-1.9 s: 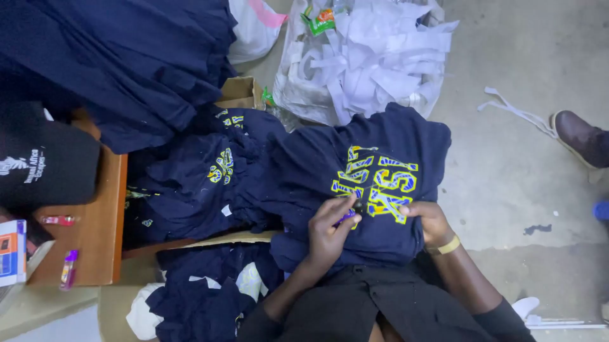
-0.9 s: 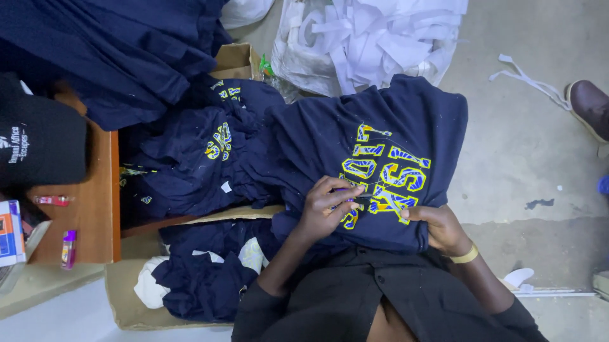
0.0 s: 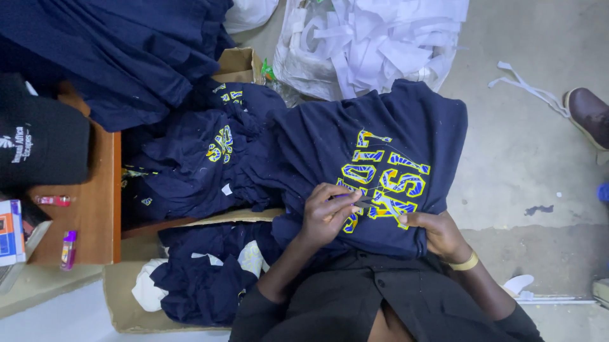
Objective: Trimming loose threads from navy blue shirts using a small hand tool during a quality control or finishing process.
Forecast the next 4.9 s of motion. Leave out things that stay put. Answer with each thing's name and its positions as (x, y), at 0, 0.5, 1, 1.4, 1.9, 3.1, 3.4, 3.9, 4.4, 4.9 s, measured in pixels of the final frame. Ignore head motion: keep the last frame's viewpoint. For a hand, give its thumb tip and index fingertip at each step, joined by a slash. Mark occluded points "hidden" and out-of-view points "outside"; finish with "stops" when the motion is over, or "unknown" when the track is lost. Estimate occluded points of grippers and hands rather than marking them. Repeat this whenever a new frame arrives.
purple thread snips: (352, 199) (351, 205) (349, 225) (345, 224) (345, 224) (352, 222) (355, 219) (349, 209) (359, 198) (359, 194)
left hand: (358, 207)/(360, 194) (357, 210)/(358, 197) (363, 228)/(356, 212) (361, 223)/(351, 209) (356, 222)/(348, 213) (363, 220)/(355, 207) (366, 218)/(363, 207) (360, 213)/(358, 200) (368, 202)/(370, 191) (364, 200)/(365, 191)
right hand: (399, 216)/(396, 190) (402, 216)/(396, 190) (409, 203)/(392, 196) (407, 202)/(391, 199) (409, 204)/(394, 200) (403, 221)/(397, 196) (406, 220)/(401, 195) (400, 220)/(398, 194) (398, 222)/(397, 199) (399, 225)/(398, 204)

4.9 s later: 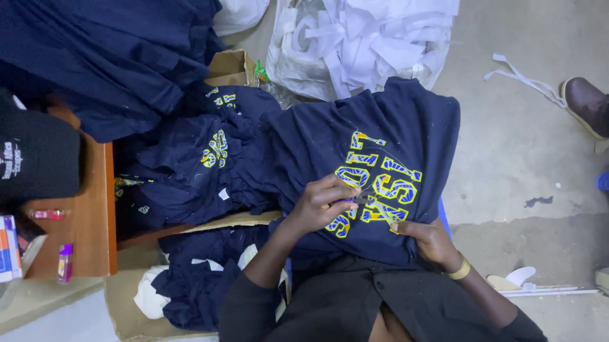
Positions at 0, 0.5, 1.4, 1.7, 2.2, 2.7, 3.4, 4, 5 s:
navy shirt with ISK LIONS lettering: (364, 173) (361, 173) (365, 170) (365, 173) (380, 167) (359, 168) (356, 165) (357, 167) (355, 170)
purple thread snips: (352, 199) (351, 197) (363, 208) (360, 225) (257, 215) (342, 219) (329, 219) (333, 216) (330, 221)
left hand: (358, 204)/(358, 195) (360, 202)/(359, 193) (374, 213)/(375, 201) (379, 227)/(377, 209) (272, 215)/(255, 199) (352, 220)/(347, 203) (340, 218)/(327, 206) (343, 217)/(333, 206) (340, 218)/(334, 209)
right hand: (395, 226)/(393, 206) (392, 227)/(391, 208) (403, 199)/(396, 185) (411, 188)/(408, 175) (440, 212)/(463, 157) (364, 218)/(358, 203) (352, 223)/(348, 217) (354, 224)/(355, 227) (349, 226)/(357, 248)

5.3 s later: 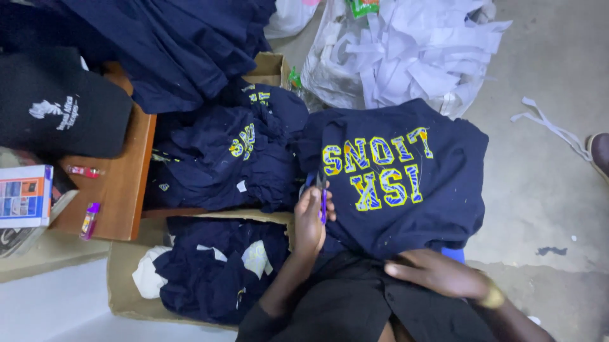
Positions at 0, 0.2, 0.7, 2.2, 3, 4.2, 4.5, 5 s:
navy shirt with ISK LIONS lettering: (390, 178) (390, 178) (384, 182) (399, 195) (395, 184) (393, 186) stops
purple thread snips: (323, 198) (328, 204) (291, 192) (362, 212) (350, 191) (350, 204) (350, 220) (350, 196)
left hand: (315, 189)/(328, 185) (325, 195)/(331, 187) (311, 186)/(311, 192) (388, 203)/(387, 212) (373, 192)/(360, 168) (357, 200)/(352, 182) (340, 217)/(351, 199) (370, 196)/(344, 160)
right hand: (387, 269)/(404, 278) (452, 225)/(447, 253) (349, 146)/(362, 136) (409, 241)/(394, 222) (409, 213)/(410, 200) (418, 200)/(402, 187) (416, 209)/(398, 199) (421, 208)/(401, 195)

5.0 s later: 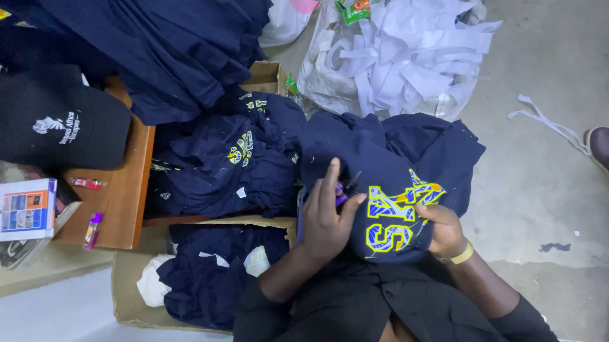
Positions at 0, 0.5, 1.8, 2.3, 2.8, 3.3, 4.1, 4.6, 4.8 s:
purple thread snips: (344, 193) (339, 207) (344, 213) (330, 199) (350, 216) (350, 217) (370, 205) (375, 214) (371, 213)
left hand: (363, 192)/(336, 158) (344, 215)/(357, 198) (357, 222)/(362, 200) (341, 210)/(345, 190) (361, 225)/(364, 207) (366, 226)/(371, 215) (378, 212)/(383, 195) (380, 223)/(386, 209) (375, 225)/(382, 211)
right hand: (417, 205)/(397, 193) (423, 203)/(403, 190) (420, 209)/(401, 195) (413, 204)/(402, 195) (389, 203)/(392, 190) (384, 209)/(383, 191) (408, 175)/(401, 169) (422, 195)/(410, 184) (428, 195)/(414, 188)

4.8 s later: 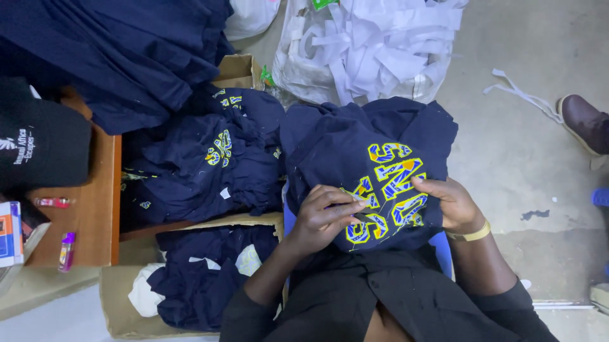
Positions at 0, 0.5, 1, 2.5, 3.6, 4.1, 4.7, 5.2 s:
right hand: (410, 182)/(396, 176) (411, 185)/(393, 177) (409, 189)/(389, 179) (398, 188)/(385, 180) (400, 184)/(385, 182) (400, 183)/(383, 179) (394, 186)/(377, 180) (393, 193)/(386, 183)

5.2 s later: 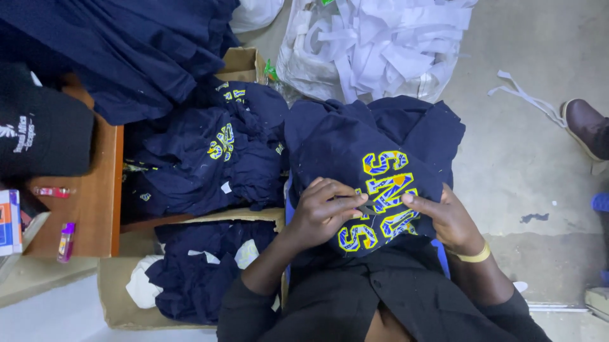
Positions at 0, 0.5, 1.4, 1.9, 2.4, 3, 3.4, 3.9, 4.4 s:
purple thread snips: (361, 206) (358, 199) (363, 203) (361, 208) (362, 206) (373, 221) (375, 226) (384, 221) (384, 222)
left hand: (364, 213)/(366, 201) (357, 205)/(357, 189) (362, 209)/(365, 199) (365, 213)/(368, 200) (366, 211)/(364, 197) (381, 225)/(381, 211) (381, 224)/(382, 216) (383, 223)/(385, 215) (387, 229)/(389, 214)
right hand: (399, 192)/(392, 182) (392, 198)/(389, 184) (395, 196)/(390, 180) (393, 201)/(388, 182) (400, 194)/(385, 188) (398, 182)/(389, 188) (402, 181)/(390, 186) (402, 180)/(396, 195) (403, 180)/(408, 213)

